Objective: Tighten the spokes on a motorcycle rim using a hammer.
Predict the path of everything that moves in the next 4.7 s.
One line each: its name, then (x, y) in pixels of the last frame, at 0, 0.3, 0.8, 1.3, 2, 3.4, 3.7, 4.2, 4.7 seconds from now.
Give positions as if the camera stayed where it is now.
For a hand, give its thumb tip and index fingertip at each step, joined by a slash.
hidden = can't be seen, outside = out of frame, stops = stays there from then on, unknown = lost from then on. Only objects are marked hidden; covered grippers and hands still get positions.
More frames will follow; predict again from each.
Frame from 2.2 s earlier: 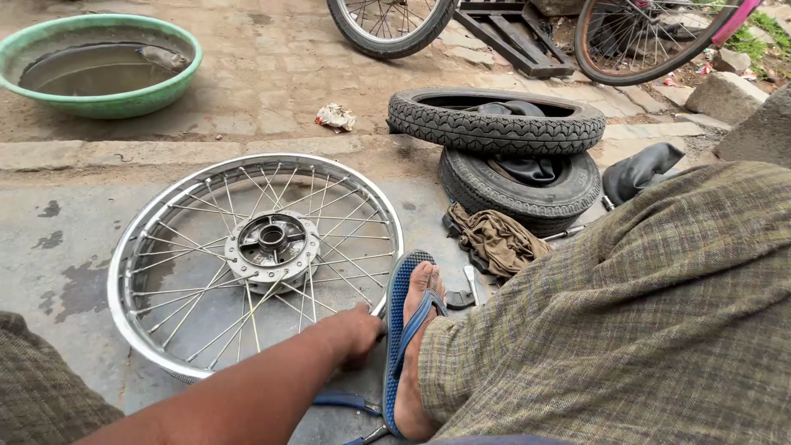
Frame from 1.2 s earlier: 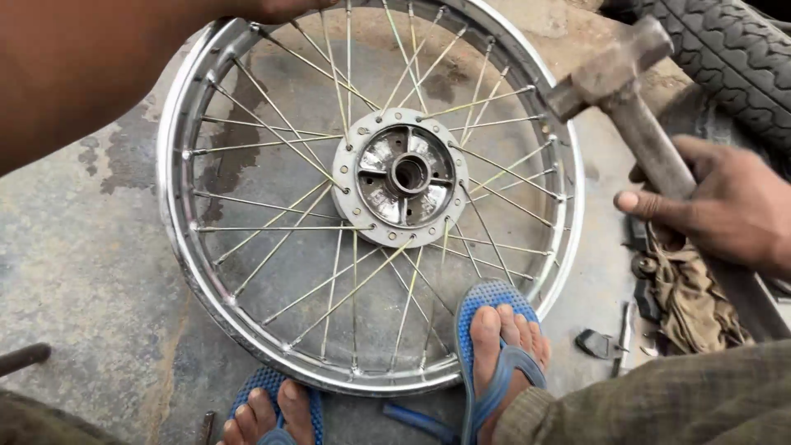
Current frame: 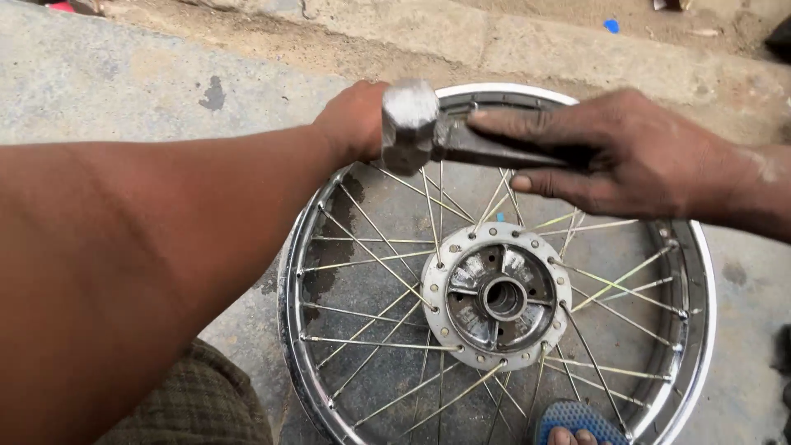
chrome spoked motorcycle wheel rim: (497, 297) (497, 299) (494, 297) (486, 293) (492, 299) (483, 280) (479, 280) (481, 278) (486, 277)
steel hammer with metal handle: (501, 143) (512, 156) (462, 265) (473, 253) (677, 168) (765, 393) outside outside (669, 443)
left hand: (426, 139)/(408, 126) (439, 122)/(403, 121) (439, 121)/(398, 122) (436, 119)/(394, 123) (449, 120)/(400, 123) (453, 109)/(394, 120) (452, 105)/(390, 114) (454, 103)/(391, 116) (453, 101)/(399, 110)
right hand: (521, 197)/(480, 115) (527, 218)/(488, 146) (477, 298)/(413, 251) (499, 293)/(443, 221) (656, 202)/(665, 117) (731, 377)/(755, 403) (739, 427)/(777, 436) outside outside/(665, 433)

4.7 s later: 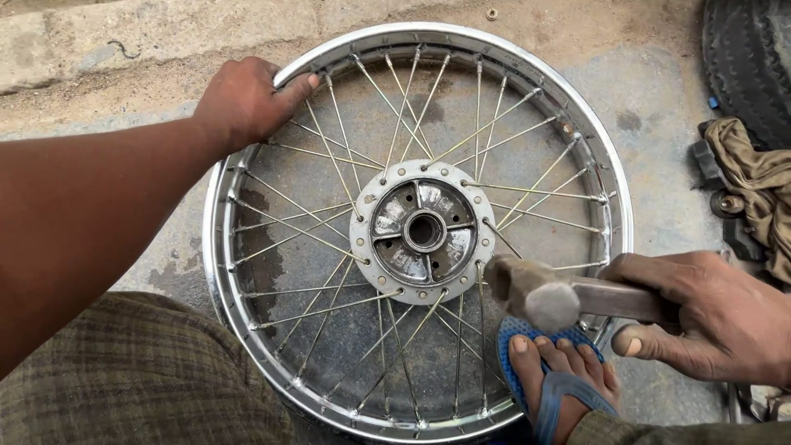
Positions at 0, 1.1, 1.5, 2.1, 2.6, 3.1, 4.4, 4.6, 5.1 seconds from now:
steel hammer with metal handle: (618, 300) (521, 356) (507, 349) (427, 334) (414, 311) (408, 317) (442, 337) (499, 364) (585, 398)
left hand: (313, 83)/(272, 113) (322, 81)/(282, 102) (321, 81)/(287, 105) (323, 79)/(290, 100) (324, 82)/(288, 107) (324, 81)/(289, 102) (322, 79)/(282, 101) stops
right hand: (608, 322)/(615, 294) (496, 385)/(519, 361) (500, 405)/(520, 383) (425, 352)/(437, 336) (401, 327)/(430, 325) (398, 336)/(432, 328) (427, 365)/(461, 346) (479, 403)/(510, 379) (560, 433)/(586, 406)

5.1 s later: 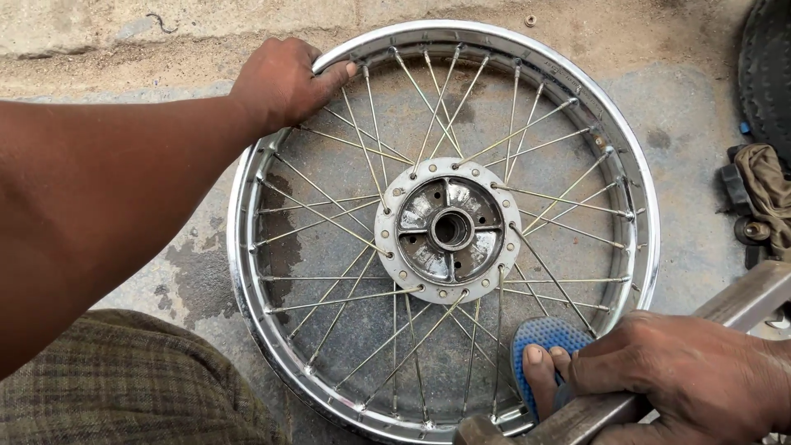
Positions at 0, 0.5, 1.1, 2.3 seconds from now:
steel hammer with metal handle: (606, 408) (630, 377) (629, 324) (713, 201)
right hand: (581, 439)/(604, 417) (614, 405)/(648, 379) (629, 334)/(659, 351) (705, 118)/(671, 199)

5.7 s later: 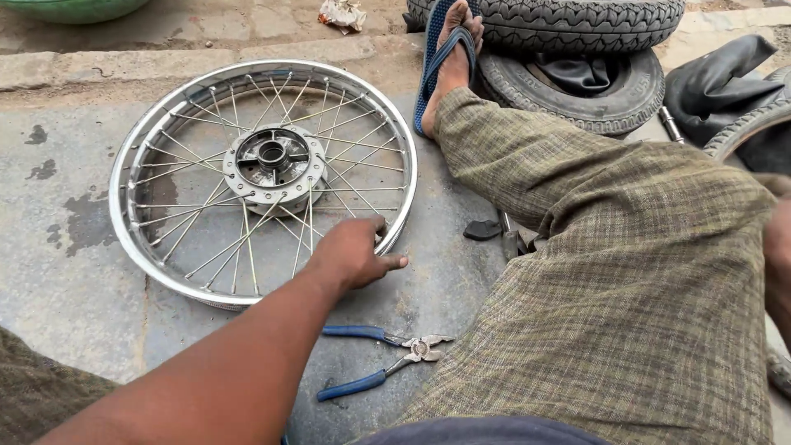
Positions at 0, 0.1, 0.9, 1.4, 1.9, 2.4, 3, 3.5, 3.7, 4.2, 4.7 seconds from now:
chrome spoked motorcycle wheel rim: (271, 171) (276, 173) (281, 169) (296, 155) (287, 158) stops
left hand: (396, 257)/(372, 236) (392, 268)/(381, 245) (383, 278)/(364, 251) (370, 239)/(364, 234) (385, 232)/(383, 243) (385, 220)/(372, 241) (358, 228)/(350, 217) (370, 244)/(363, 259) (366, 246)/(361, 260) (367, 250)/(363, 261) (364, 245)/(363, 253)

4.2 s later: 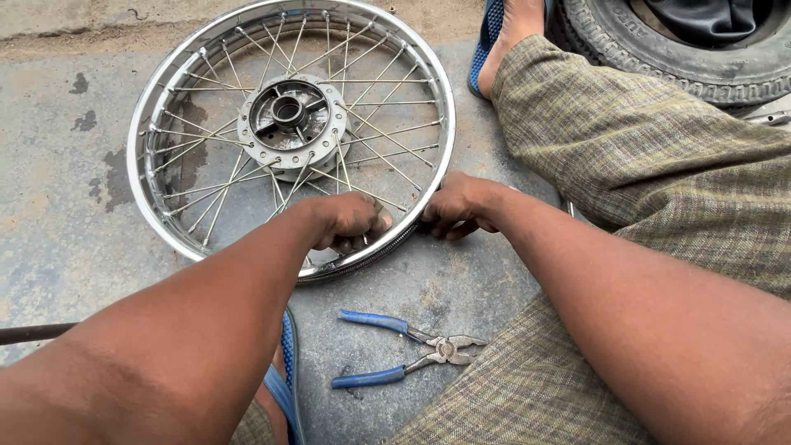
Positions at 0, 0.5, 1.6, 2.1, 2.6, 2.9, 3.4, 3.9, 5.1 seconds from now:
left hand: (388, 227)/(383, 240) (384, 222)/(385, 230) (371, 235)/(336, 215) (377, 233)/(373, 221) (418, 194)/(413, 193) (418, 179)/(408, 182) (416, 188)/(412, 186) (417, 177)/(408, 182) (400, 213)/(388, 224)
right hand: (423, 216)/(422, 216) (421, 219)/(422, 218) (416, 228)/(421, 234) (411, 224)/(409, 232) (440, 153)/(437, 165) (443, 172)/(431, 169) (429, 180)/(430, 175) stops

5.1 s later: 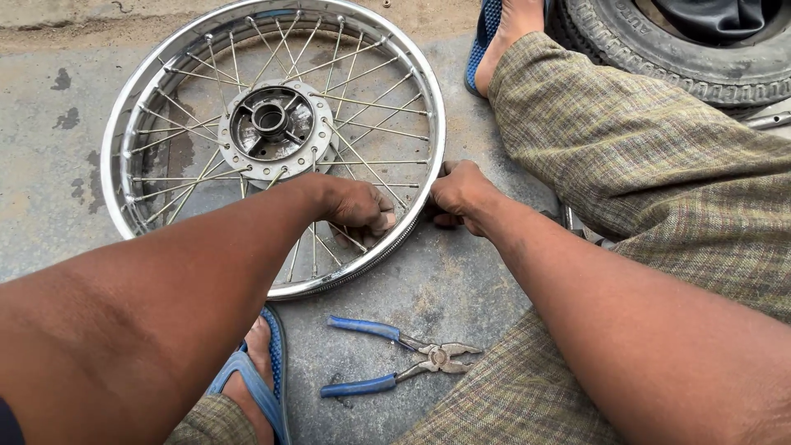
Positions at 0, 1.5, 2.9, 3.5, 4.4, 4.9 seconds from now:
left hand: (395, 223)/(382, 235) (373, 242)/(374, 239) (333, 236)/(319, 228) (375, 239)/(379, 231) (386, 225)/(378, 245) (389, 223)/(378, 241)
right hand: (423, 194)/(423, 186) (421, 195)/(423, 187) (426, 196)/(424, 190) (459, 157)/(445, 164) (452, 161)/(434, 167) (452, 163)/(433, 170)

